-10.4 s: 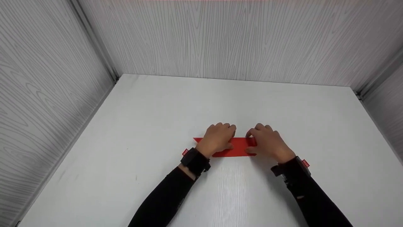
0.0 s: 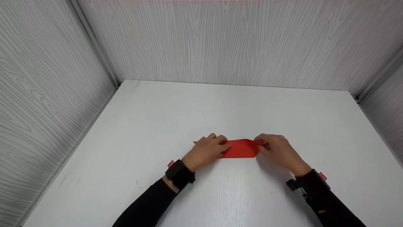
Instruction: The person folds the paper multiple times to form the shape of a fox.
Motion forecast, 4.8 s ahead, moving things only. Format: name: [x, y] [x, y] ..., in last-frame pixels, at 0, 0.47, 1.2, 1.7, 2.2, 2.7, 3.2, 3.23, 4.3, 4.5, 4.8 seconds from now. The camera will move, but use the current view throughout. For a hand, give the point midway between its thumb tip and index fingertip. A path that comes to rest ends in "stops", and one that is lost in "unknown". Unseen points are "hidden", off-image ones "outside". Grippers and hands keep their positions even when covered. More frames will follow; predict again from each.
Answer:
right hand: [254, 143] [246, 148] [236, 159] [235, 161] [234, 162] [234, 161] [239, 145] stops

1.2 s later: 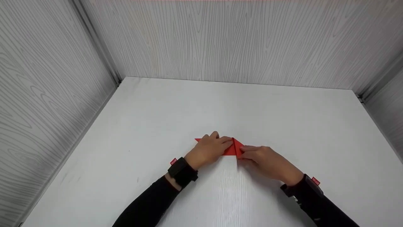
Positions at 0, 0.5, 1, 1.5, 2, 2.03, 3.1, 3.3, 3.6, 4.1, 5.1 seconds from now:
right hand: [238, 158] [237, 159] [236, 160] [236, 160] [240, 144] [240, 144] [238, 140] [238, 141] [240, 142] [243, 145] [252, 151]

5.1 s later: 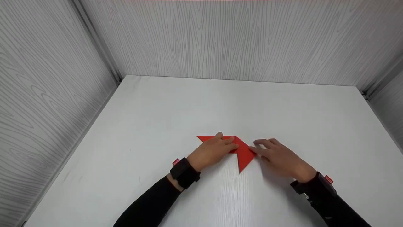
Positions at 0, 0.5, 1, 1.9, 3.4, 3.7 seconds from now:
red origami paper: [238, 148] [238, 148] [238, 148] [238, 148] [230, 145] [228, 146]
left hand: [229, 147] [228, 147] [230, 148] [230, 149] [212, 136] [207, 134]
right hand: [254, 149] [257, 151] [258, 151] [262, 154] [238, 149] [238, 150]

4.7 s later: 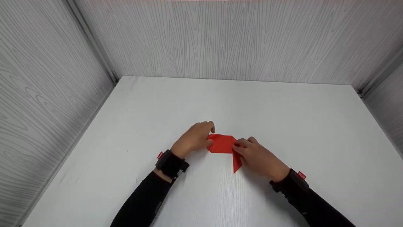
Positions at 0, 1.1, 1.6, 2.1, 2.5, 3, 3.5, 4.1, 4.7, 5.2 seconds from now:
red origami paper: [226, 146] [231, 146] [232, 149] [233, 150] [233, 151] [234, 152] [234, 153] [231, 153] stops
left hand: [210, 133] [222, 147] [225, 151] [226, 153] [227, 153] [227, 153] [227, 153] [225, 155] [222, 138] [222, 136]

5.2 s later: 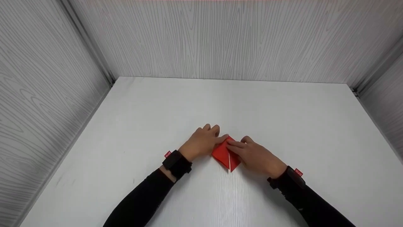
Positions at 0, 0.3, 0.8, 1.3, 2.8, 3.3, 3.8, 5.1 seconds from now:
red origami paper: [226, 153] [227, 152] [227, 152] [227, 152] [227, 152] [226, 152] [227, 153] [235, 135]
left hand: [219, 136] [218, 136] [214, 141] [210, 144] [200, 153] [204, 144] [213, 146] [219, 131]
right hand: [230, 147] [230, 147] [231, 148] [231, 148] [232, 148] [232, 148] [232, 148] [239, 126]

